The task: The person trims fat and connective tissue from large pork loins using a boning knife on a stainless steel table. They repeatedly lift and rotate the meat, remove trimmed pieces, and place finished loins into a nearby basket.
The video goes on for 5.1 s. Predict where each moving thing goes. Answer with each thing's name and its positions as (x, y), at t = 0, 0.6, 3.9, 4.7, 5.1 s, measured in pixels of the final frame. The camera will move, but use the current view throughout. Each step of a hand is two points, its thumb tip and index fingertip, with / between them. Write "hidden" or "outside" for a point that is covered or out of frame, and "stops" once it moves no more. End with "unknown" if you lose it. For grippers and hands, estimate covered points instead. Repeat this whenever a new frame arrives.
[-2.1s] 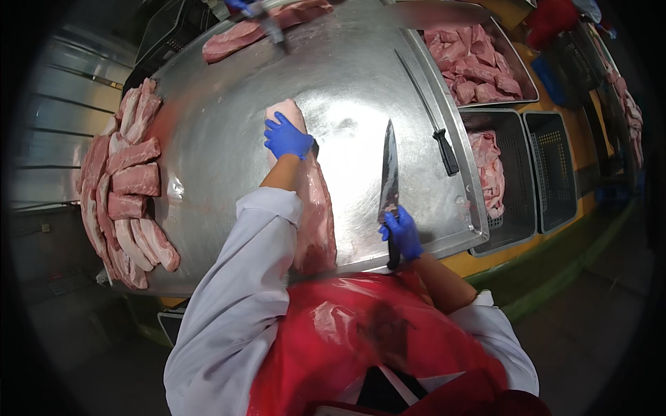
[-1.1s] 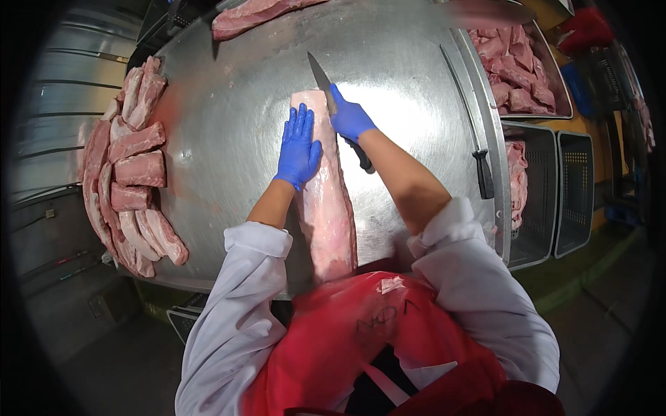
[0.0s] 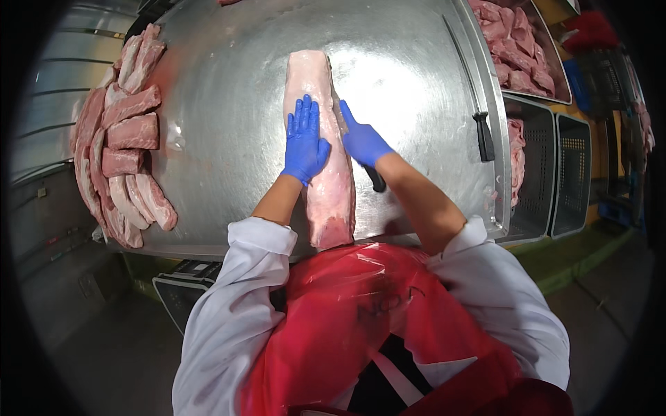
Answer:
black-handled knife: (348, 127) (359, 245) (334, 168) (351, 80) (333, 157)
large pork loin: (325, 151) (325, 151) (325, 151) (342, 159) (360, 171)
left hand: (323, 143)/(313, 105) (327, 134)/(312, 100) outside (285, 203)/(281, 200) (275, 205)/(275, 204)
right hand: (349, 140)/(348, 104) (363, 257)/(367, 225) (348, 186)/(330, 151) (361, 96)/(349, 64) (343, 165)/(334, 132)

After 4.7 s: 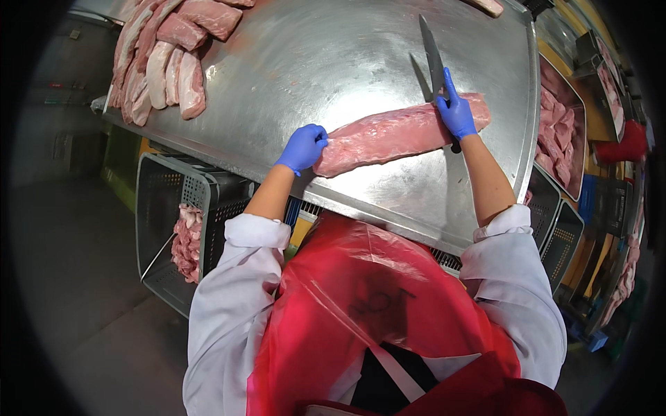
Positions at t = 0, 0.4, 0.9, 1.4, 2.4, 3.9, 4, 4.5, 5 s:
black-handled knife: (439, 81) (402, 124) (425, 258) (372, 183) (370, 174) (413, 87) (434, 109) (422, 123) (489, 181)
large pork loin: (401, 133) (419, 147) (419, 147) (423, 150) stops
left hand: (328, 144)/(324, 140) (324, 137)/(323, 137) (318, 141)/(316, 133) (359, 170)/(356, 171) (183, 219)/(181, 215) (317, 152)/(301, 125) (308, 160)/(291, 134) (321, 148)/(311, 125) (408, 126)/(395, 128)
right hand: (438, 98)/(445, 69) (407, 134)/(412, 107) (433, 271)/(429, 229) (377, 194)/(385, 164) (381, 192)/(377, 157) (416, 94)/(404, 72) (440, 117)/(424, 89) (429, 136)/(420, 104) (486, 206)/(495, 168)

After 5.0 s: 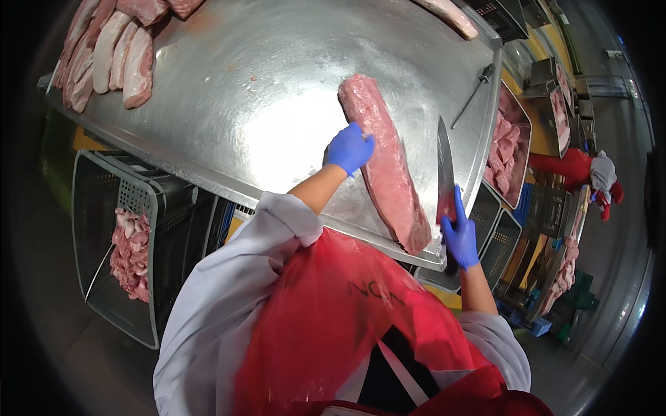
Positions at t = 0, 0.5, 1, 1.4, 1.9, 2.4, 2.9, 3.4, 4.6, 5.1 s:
black-handled knife: (446, 198) (379, 200) (364, 176) (411, 251) (436, 206) (462, 236) (459, 249) (457, 242) (430, 151) (411, 157)
large pork loin: (384, 161) (383, 167) (383, 167) (383, 167) (383, 167) (373, 150) (431, 131) (372, 164) (353, 132) (353, 132)
thin pink meat trimming: hidden (353, 154) (350, 173) (313, 168) hidden hidden hidden hidden hidden hidden
left hand: (370, 137)/(354, 137) (343, 142)/(338, 141) (334, 157)/(330, 154) (300, 173)/(300, 168) (140, 224)/(123, 207) (411, 189)/(411, 158) (457, 129)/(471, 108) (383, 195)/(385, 181) (396, 139)/(393, 136) (405, 138)/(399, 134)
right hand: (442, 220)/(453, 187) (390, 216)/(387, 184) (377, 202)/(370, 172) (427, 272)/(419, 249) (431, 226)/(448, 205) (448, 247)/(471, 237) (447, 257)/(468, 251) (444, 251)/(465, 243) (421, 161)/(443, 145) (398, 172)/(420, 153)

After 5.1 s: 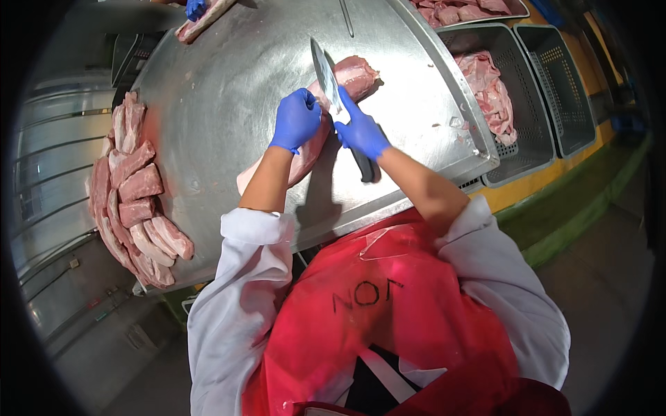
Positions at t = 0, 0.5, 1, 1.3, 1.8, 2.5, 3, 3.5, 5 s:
black-handled knife: (338, 109) (342, 150) (390, 95) (338, 107) (317, 115) (305, 153) (304, 187) (281, 201) (374, 128)
strip of pork fat: hidden hidden hidden hidden (306, 110) (261, 120) (221, 141) (198, 200) hidden
left hand: (315, 105)/(310, 108) (304, 97)/(302, 99) (334, 104)/(316, 112) (318, 109)/(312, 122) (304, 109)/(301, 120) (245, 109)/(248, 109) (193, 123)/(197, 118) (153, 152)/(164, 153) (295, 145)/(285, 136)
right hand: (342, 133)/(344, 95) (346, 155)/(342, 117) (382, 107)/(393, 74) (338, 117)/(334, 84) (329, 134)/(314, 107) (310, 158)/(292, 134) (316, 191)/(294, 165) (285, 203)/(269, 179) (373, 131)/(381, 97)

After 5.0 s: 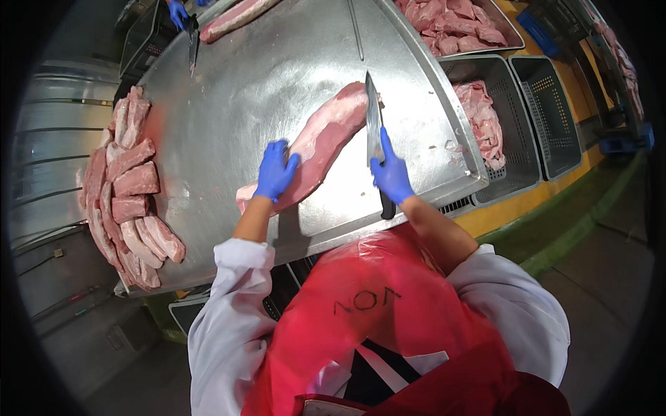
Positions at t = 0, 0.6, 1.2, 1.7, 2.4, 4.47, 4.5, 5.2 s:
black-handled knife: (376, 146) (380, 207) (356, 91) (364, 135) (342, 141) (289, 178) (289, 185) (287, 178)
long strip of pork fat: hidden hidden hidden (327, 94) (322, 96) (250, 141) (244, 145) (223, 187)
left hand: (299, 155)/(290, 146) (311, 129)/(308, 124) (339, 90)/(334, 97) (327, 82)/(324, 86) (327, 67)/(327, 71) (198, 73)/(202, 74) (188, 79)/(192, 80) (194, 205)/(186, 191)
right hand: (375, 148)/(384, 118) (389, 212)/(398, 178) (359, 106)/(361, 77) (367, 140)/(359, 111) (345, 147)/(339, 116) (298, 193)/(291, 163) (300, 200)/(292, 170) (293, 192)/(284, 161)

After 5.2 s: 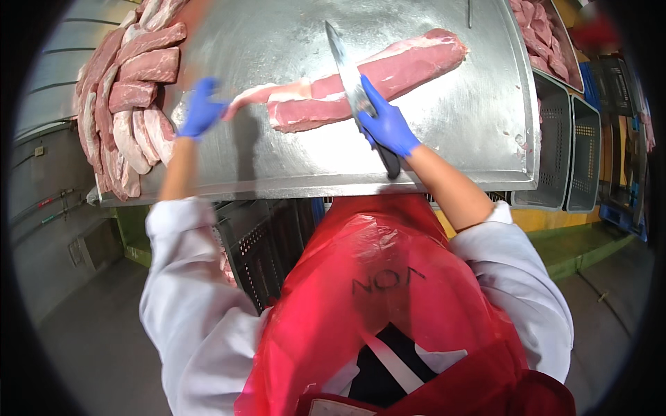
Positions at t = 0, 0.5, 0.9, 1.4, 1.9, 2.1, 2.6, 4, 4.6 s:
black-handled knife: (359, 102) (326, 94) (320, 110) (297, 122) (321, 158) (285, 130) (482, 94) (469, 147) (522, 136)
long strip of pork fat: (260, 95) (256, 108) (290, 95) (254, 100) (186, 112) (144, 118) (363, 110) outside (559, 176)
left hand: (218, 107)/(212, 88) (287, 102)/(288, 90) (290, 77)/(293, 67) (245, 77)/(244, 68) (173, 87)/(175, 85) (126, 36)/(131, 26) (357, 141)/(333, 114) (468, 8)/outside (489, 148)/(504, 136)
right hand: (362, 119)/(360, 83) (322, 98)/(330, 68) (319, 115)/(323, 83) (300, 128)/(296, 96) (323, 157)/(304, 130) (297, 136)/(276, 112) (486, 122)/(489, 86) (488, 159)/(474, 135) (518, 150)/(526, 125)

